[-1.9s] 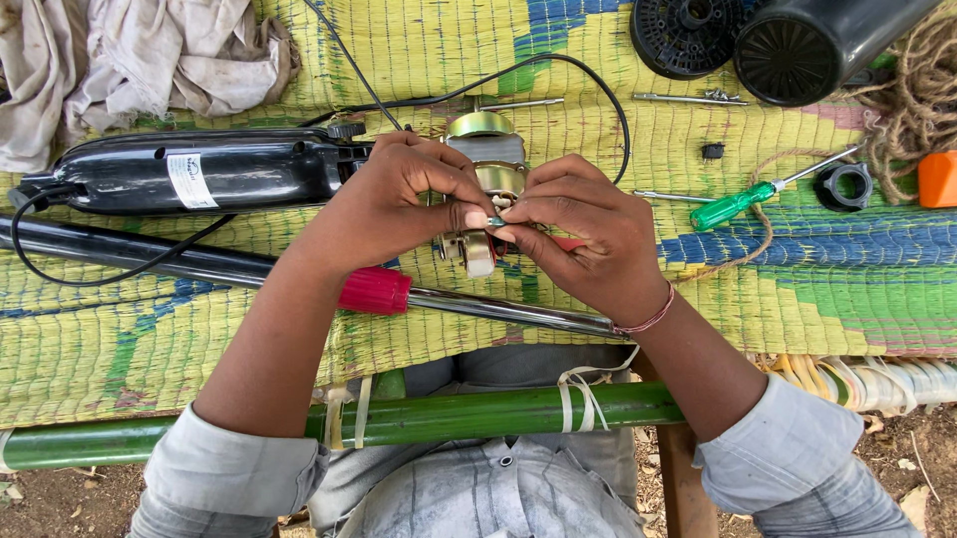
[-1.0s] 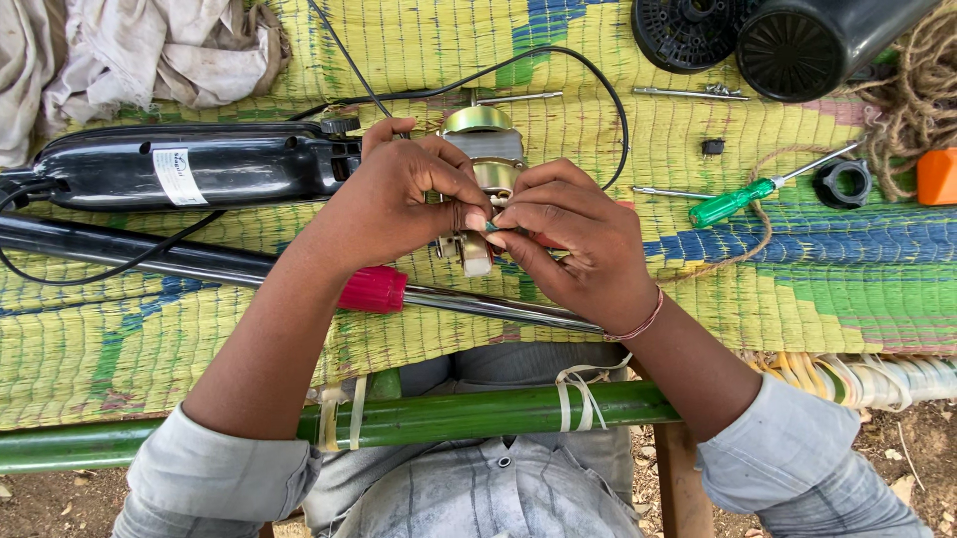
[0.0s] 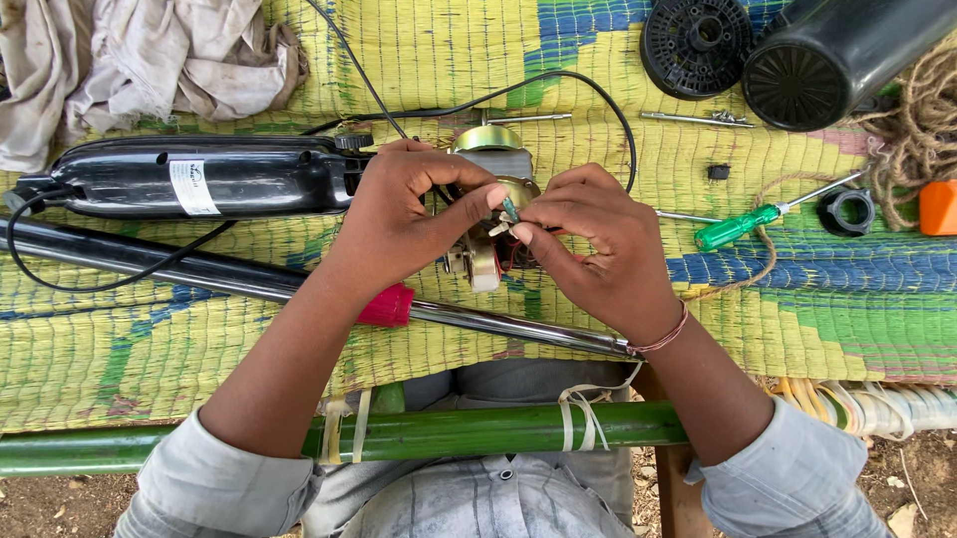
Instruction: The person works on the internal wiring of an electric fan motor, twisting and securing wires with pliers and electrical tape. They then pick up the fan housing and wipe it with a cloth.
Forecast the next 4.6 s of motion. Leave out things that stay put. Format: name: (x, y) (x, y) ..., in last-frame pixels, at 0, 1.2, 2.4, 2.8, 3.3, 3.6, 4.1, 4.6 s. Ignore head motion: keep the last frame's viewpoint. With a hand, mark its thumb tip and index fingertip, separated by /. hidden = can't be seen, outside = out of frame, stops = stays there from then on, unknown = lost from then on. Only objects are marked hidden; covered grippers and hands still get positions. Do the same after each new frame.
thin motor wires with green-taped joint: (510, 211) hidden (477, 256) (478, 254) (479, 255) (484, 255) hidden hidden
left hand: (506, 196)/(493, 195) (460, 170)/(616, 110) (464, 112)/(577, 105) (471, 111)/(575, 124) (491, 119)/(587, 137) (541, 139)/(593, 159) (541, 139)/(592, 162) (543, 160)/(564, 240)
right hand: (517, 236)/(524, 219) (491, 266)/(487, 250) (496, 273)/(492, 252) (498, 271)/(494, 249) (493, 273)/(492, 252) (495, 272)/(491, 253) (488, 275)/(487, 253) (490, 284)/(473, 267)

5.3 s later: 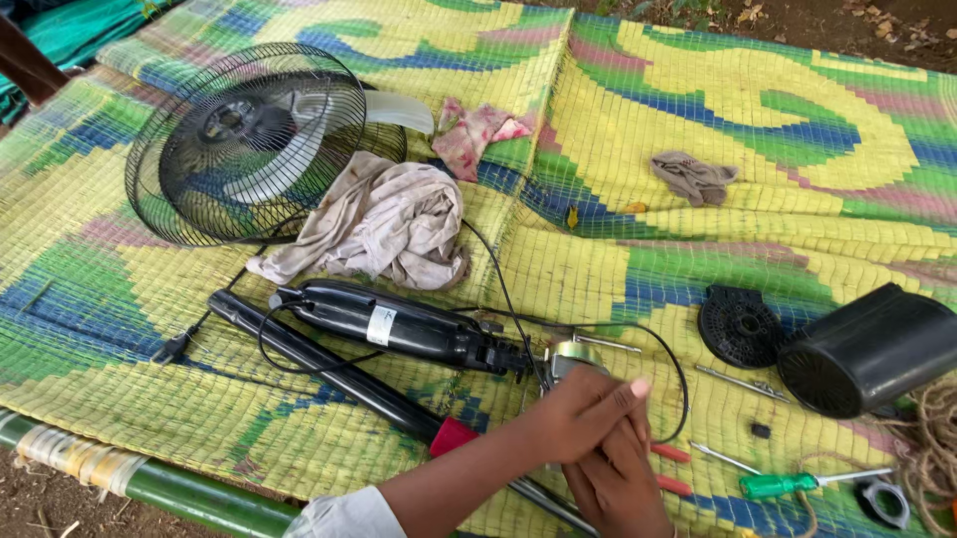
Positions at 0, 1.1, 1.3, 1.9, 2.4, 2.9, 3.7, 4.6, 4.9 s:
left hand: (640, 380)/(635, 436) (564, 414)/(575, 401) (554, 420)/(571, 407) (545, 413)/(565, 406) (543, 408)/(568, 409) (542, 404)/(563, 407) (529, 411)/(561, 409) (542, 396)/(568, 389) (549, 399)/(572, 388)
right hand: (561, 447)/(561, 426) (572, 434)/(582, 420) (565, 439)/(575, 416) (562, 434)/(572, 414) (567, 430)/(574, 414) (567, 427)/(571, 411) (579, 433)/(569, 413) (571, 422)/(569, 411) (572, 415)/(570, 405)

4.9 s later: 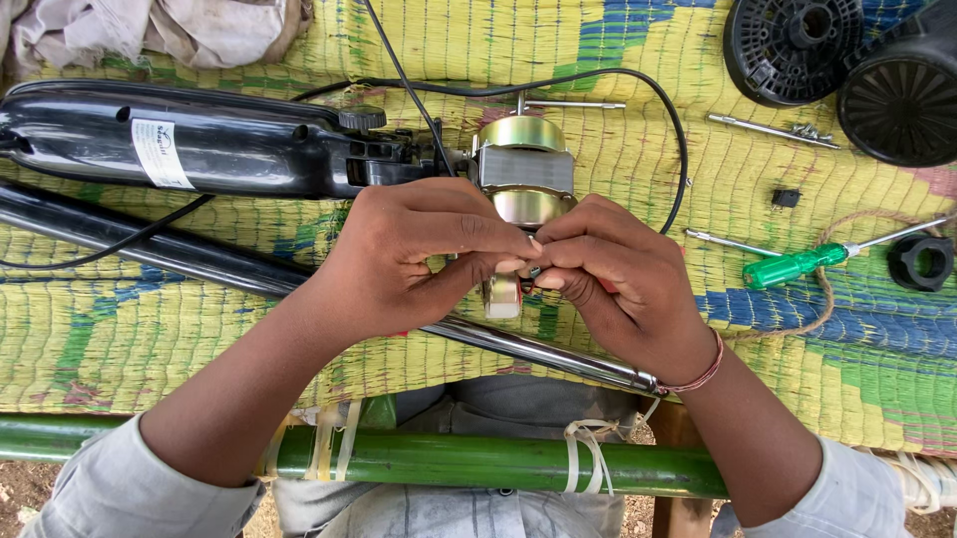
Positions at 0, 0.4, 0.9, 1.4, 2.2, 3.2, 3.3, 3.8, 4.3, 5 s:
thin motor wires with green-taped joint: (532, 269) (537, 265) (546, 261) (533, 269) (538, 272) (557, 267) (550, 269) (552, 282) (590, 317) (598, 300)
left hand: (499, 257)/(534, 246) (504, 265)/(538, 257) (521, 271)/(540, 250) (524, 281)/(527, 262) (516, 272)/(517, 261) (517, 268)/(525, 271) (509, 264)/(514, 266) (523, 264)/(536, 247) (572, 346)/(579, 332) (572, 329)/(590, 308)
right hand: (537, 278)/(533, 262) (543, 270)/(534, 255) (557, 265)/(542, 264) (545, 274)/(527, 263) (548, 293)/(532, 254) (821, 125)/(829, 107) (863, 119)/(873, 97) (630, 327)/(632, 307) (593, 327)/(598, 317) (628, 320)/(640, 306)

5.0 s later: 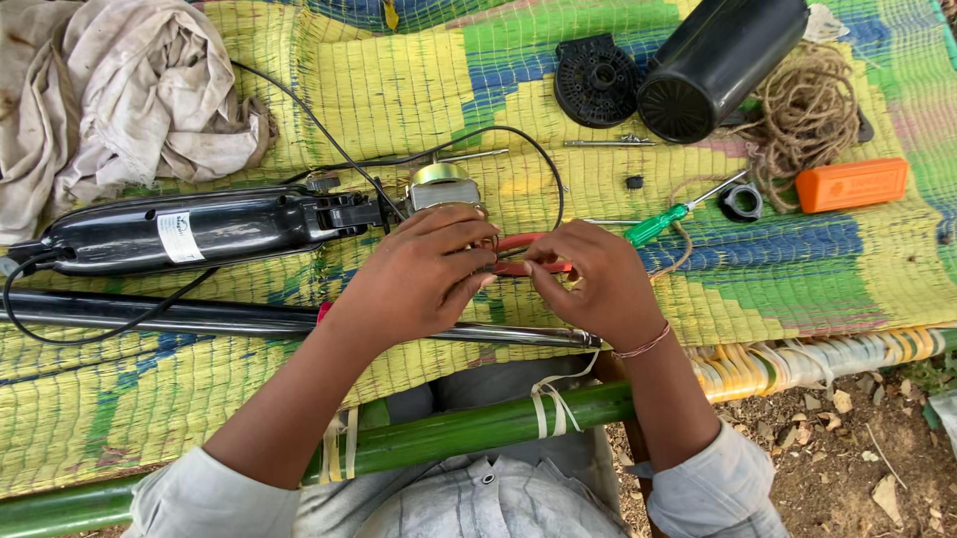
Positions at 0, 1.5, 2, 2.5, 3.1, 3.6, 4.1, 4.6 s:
left hand: (485, 282)/(493, 261) (494, 261)/(499, 260) (496, 254)/(501, 251) (501, 258)/(500, 256) (494, 254)/(497, 254) (495, 253)/(499, 253) (507, 265)/(508, 262) (508, 267)/(508, 269)
right hand: (528, 269)/(532, 255) (564, 229)/(565, 230) (518, 265)/(520, 247) (520, 252)/(519, 242) (569, 205)/(571, 213) (528, 259)/(524, 236) (524, 259)/(525, 248) (564, 211)/(566, 209)

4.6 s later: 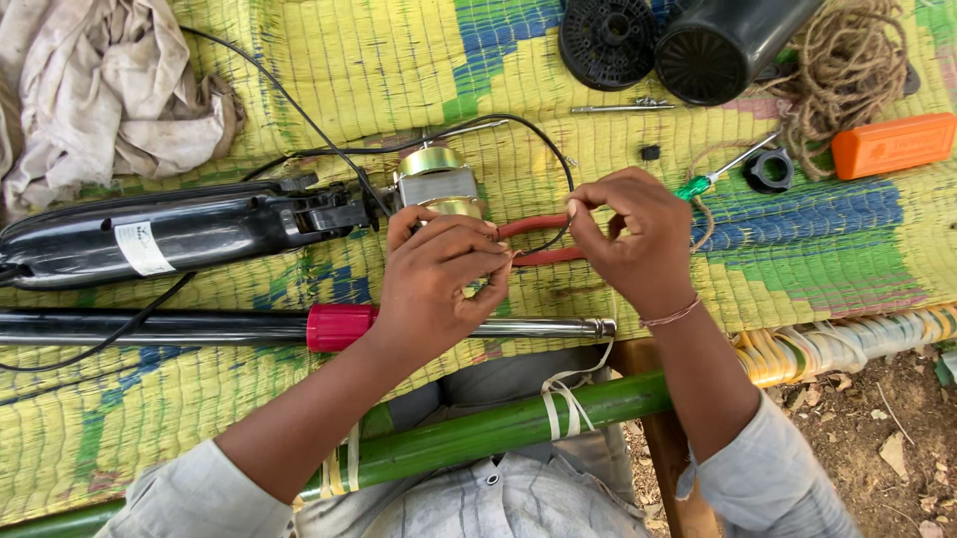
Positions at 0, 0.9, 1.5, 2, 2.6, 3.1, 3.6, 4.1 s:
thin motor wires with green-taped joint: (517, 254) (518, 255) (510, 250) (524, 245) (519, 249) (525, 260) (534, 282) (528, 283)
left hand: (507, 263)/(506, 266) (504, 261)/(505, 261) (505, 266)/(502, 273) (506, 255)/(510, 252) (507, 258)/(506, 260) (499, 283)/(513, 267) (510, 289)/(518, 286) (513, 292)/(516, 290)
right hand: (567, 197)/(570, 194) (528, 253)/(532, 247) (522, 260)/(520, 238) (574, 210)/(577, 193) (529, 246)/(541, 242) (530, 260)/(539, 287) (543, 291)/(543, 287) (541, 303)/(545, 291)

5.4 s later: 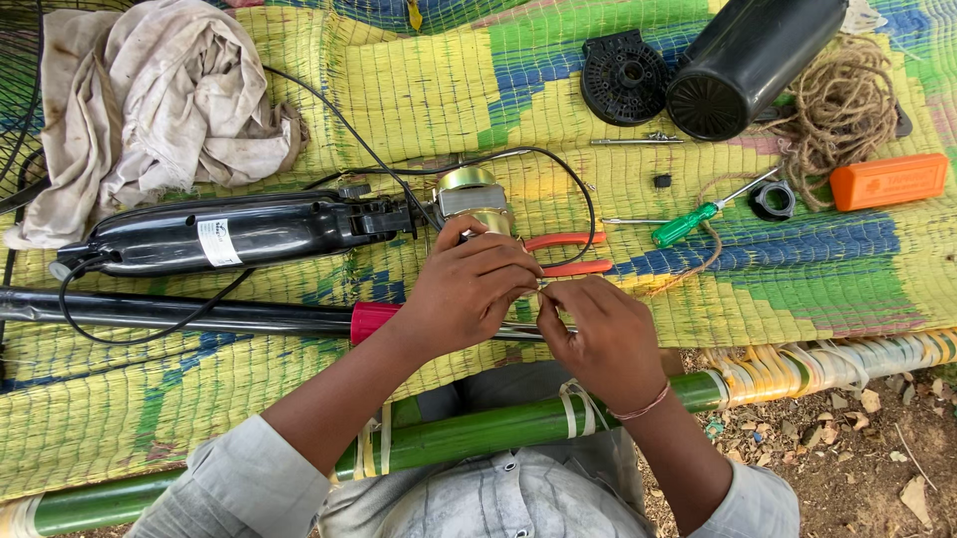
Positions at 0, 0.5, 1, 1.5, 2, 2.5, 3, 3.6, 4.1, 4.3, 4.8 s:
thin motor wires with green-taped joint: (540, 285) (546, 279) (542, 295) (542, 287) (546, 290) (496, 269) (496, 269) (567, 270) (550, 274) (545, 278) (556, 293)
left hand: (522, 288)/(530, 287) (524, 292)/(532, 289) (526, 299)/(530, 294) (526, 291)/(531, 288) (533, 300)/(539, 291) (379, 302)/(375, 300) (384, 274)/(381, 283) (564, 271)/(558, 268) (552, 281)/(558, 262) (527, 289)/(553, 265) (532, 295)/(539, 282)
right hand: (545, 305)/(551, 294) (558, 311)/(566, 288) (553, 302)/(556, 295) (547, 313)/(555, 290) (557, 289)/(552, 308) (611, 284)/(597, 290) (616, 284)/(599, 289) (583, 271)/(583, 258) (621, 260)/(612, 253) (592, 281)/(591, 266) (567, 309)/(573, 289)

